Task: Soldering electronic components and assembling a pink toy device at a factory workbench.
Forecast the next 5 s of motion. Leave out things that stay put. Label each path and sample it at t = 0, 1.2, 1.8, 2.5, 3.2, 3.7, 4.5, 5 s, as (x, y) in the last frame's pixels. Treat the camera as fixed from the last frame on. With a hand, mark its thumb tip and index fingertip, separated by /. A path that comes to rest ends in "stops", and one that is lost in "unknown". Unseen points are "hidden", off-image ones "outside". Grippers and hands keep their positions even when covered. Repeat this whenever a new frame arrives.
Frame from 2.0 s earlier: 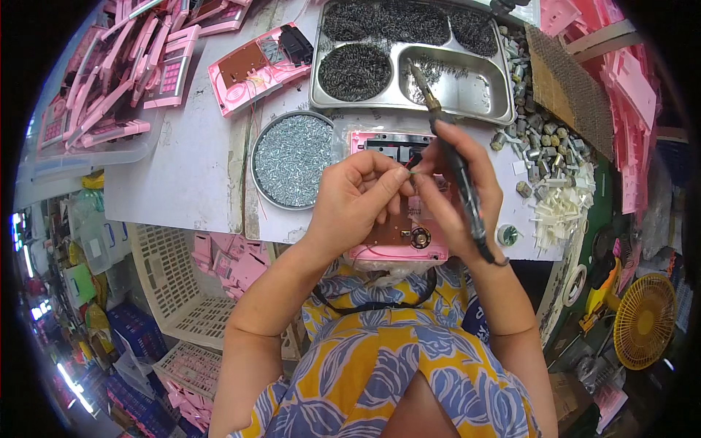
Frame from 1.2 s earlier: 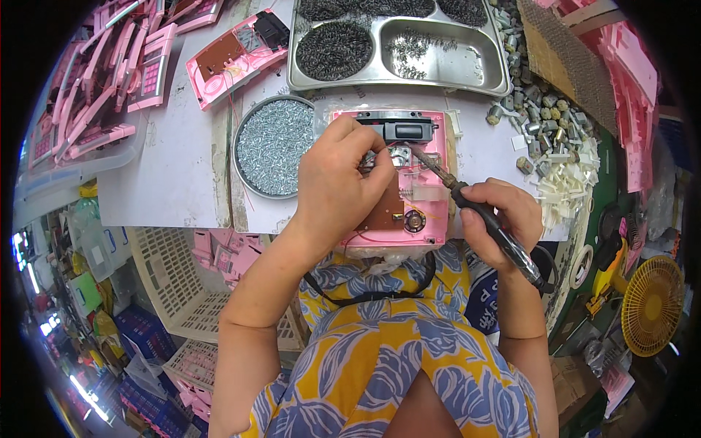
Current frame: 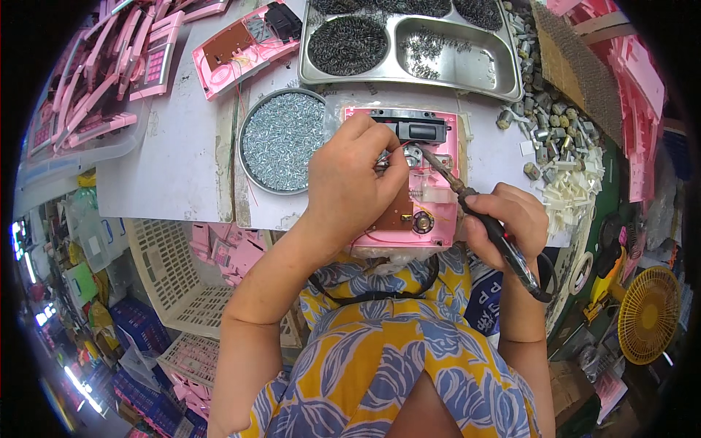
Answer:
black soldering iron: (484, 219) (490, 210) (531, 226) (549, 245) (509, 220) (506, 273) (519, 267) (506, 268)
left hand: (396, 151)/(390, 148) (397, 148)/(390, 148) (396, 147)/(388, 149) (421, 216)/(419, 213) (413, 206)/(414, 200) (417, 213)/(420, 206) (415, 216)/(425, 209) (404, 229)/(424, 215)
right hand: (467, 212)/(473, 196) (466, 200)/(471, 184) (518, 224)/(528, 206) (529, 232)/(540, 212) (485, 229)/(506, 202) (491, 272)/(492, 255) (507, 271)/(511, 251) (491, 274)/(493, 256)

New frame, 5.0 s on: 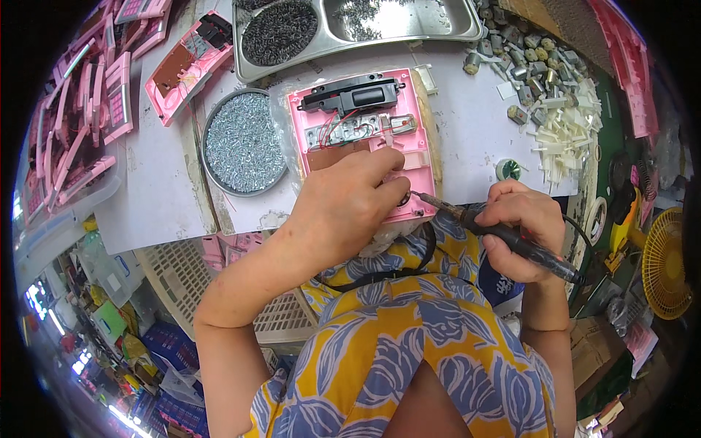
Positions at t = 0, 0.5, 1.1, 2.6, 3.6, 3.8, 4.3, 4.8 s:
black soldering iron: (498, 232) (497, 236) (662, 251) (651, 201) stops
left hand: (382, 205)/(400, 186) (381, 207)/(402, 182) (368, 197)/(390, 180) (379, 143)/(388, 120) (374, 174)/(385, 132) (348, 203)/(390, 142) (360, 198)/(398, 136) (441, 217)/(391, 43)
right hand: (486, 239)/(483, 219) (479, 239)/(475, 218) (660, 221)/(664, 217) (428, 187)/(439, 160) (464, 107)/(463, 94) unknown

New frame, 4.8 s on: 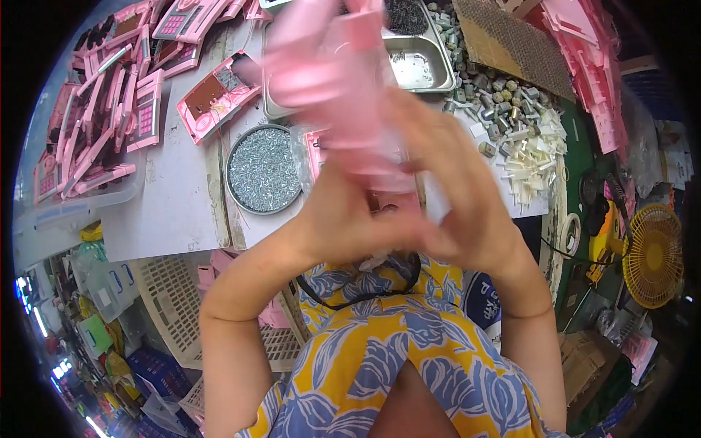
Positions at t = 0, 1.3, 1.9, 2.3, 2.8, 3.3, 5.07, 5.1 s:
pink plastic back cover: (340, 93) (388, 163) (362, 179) stops
gray electric screwdriver: outside outside outside outside outside outside (546, 230) (544, 234)
left hand: (417, 205)/(388, 99) (357, 202)/(316, 133) (337, 226)/(318, 190) (272, 183)/(266, 168) (290, 189)/(283, 189) (311, 251)/(307, 257) (273, 162)/(268, 162) (271, 160)/(266, 160)
right hand: (404, 176)/(401, 121) (431, 189)/(445, 146) (397, 204)/(401, 153) (492, 84)/(490, 57) (351, 247)/(328, 220) (346, 238)/(327, 214) (461, 238)/(471, 190) (461, 253)/(475, 204)

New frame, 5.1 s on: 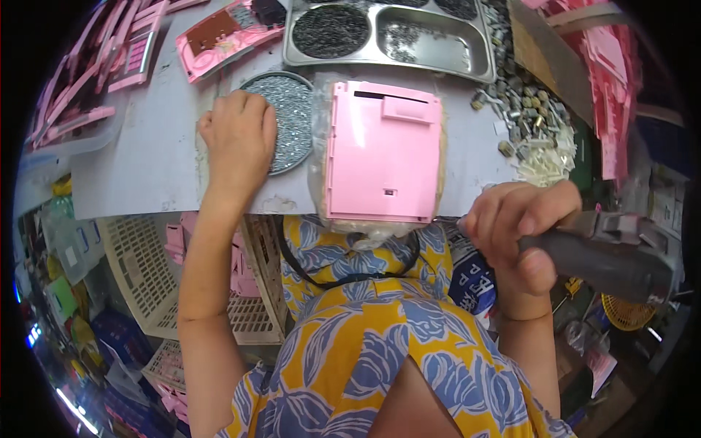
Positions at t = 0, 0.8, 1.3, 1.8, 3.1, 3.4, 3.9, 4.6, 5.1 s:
gray electric screwdriver: (580, 254) (595, 275) (579, 231) (582, 188) (604, 239) (597, 238) (606, 196) (621, 227) (577, 95)
left hand: (277, 114)/(270, 114) (418, 227)/(424, 218) (296, 124)/(288, 114) (275, 108)/(266, 109) (406, 207)/(411, 201) (414, 207)/(405, 204) (412, 189)/(406, 179) (426, 205)/(413, 198) (393, 157)/(369, 168)
right hand: (533, 265)/(534, 213) (579, 321)/(575, 261) (556, 249)/(554, 202) (518, 172)/(529, 150) (590, 281)/(578, 206) (577, 268)/(564, 196) (586, 207)/(566, 152) (631, 265)/(621, 196) (522, 68)/(526, 56)

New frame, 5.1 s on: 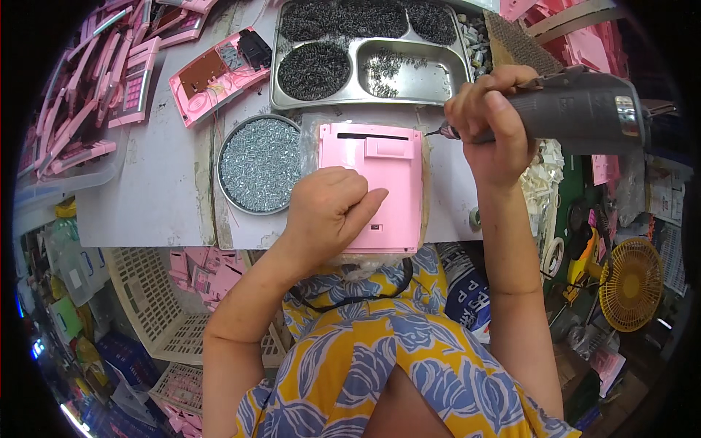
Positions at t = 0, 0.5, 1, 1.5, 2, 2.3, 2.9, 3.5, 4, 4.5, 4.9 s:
gray electric screwdriver: (548, 115) (526, 110) (545, 182) (491, 73) (451, 58) (497, 120) (472, 126) (496, 122) (507, 222) (481, 246) (446, 302)
left hand: (375, 192)/(353, 205) (367, 202)/(365, 198) (361, 198)/(366, 187) (283, 176)/(278, 165) (287, 159)/(275, 161) (323, 184)/(318, 174) (282, 167)/(274, 166) (315, 196)/(302, 190) (332, 231)/(331, 223) (322, 247)/(338, 217) (329, 229)/(340, 199)
right hand: (488, 98)/(493, 83) (438, 100)/(448, 88) (475, 191)/(456, 133) (339, 70)/(353, 51) (311, 84)/(322, 73) (296, 128)/(309, 94) (280, 166)/(318, 136) (307, 171)/(330, 127) (312, 301)/(344, 218) (316, 303)/(345, 253) (304, 311)/(320, 292)

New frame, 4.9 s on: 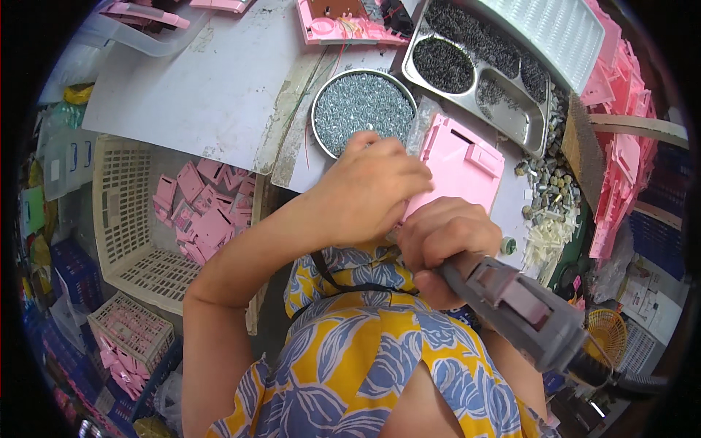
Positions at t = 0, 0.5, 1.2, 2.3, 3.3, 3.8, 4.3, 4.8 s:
pink plastic back cover: (453, 181) (349, 179) hidden hidden hidden hidden hidden hidden
gray electric screwdriver: (504, 301) (617, 268) (604, 211) hidden (556, 102) stops
pink toy panel with circuit board and loose wires: (355, 16) (355, 16) (355, 16) (477, 220) (456, 189) stops
left hand: (402, 206)/(425, 184) (307, 191)/(279, 129) (289, 20)/(264, 18) (422, 259)/(421, 189) (431, 261)/(447, 247) (406, 245)/(407, 240) (365, 286)/(367, 277) (392, 245)/(401, 234)
right hand: (406, 276)/(430, 260) (644, 312)/(649, 281) (607, 244)/(607, 154) (516, 248)/(494, 220) (467, 289)/(482, 241) (438, 264)/(443, 236) (397, 245)/(407, 231) (466, 119)/(474, 111)

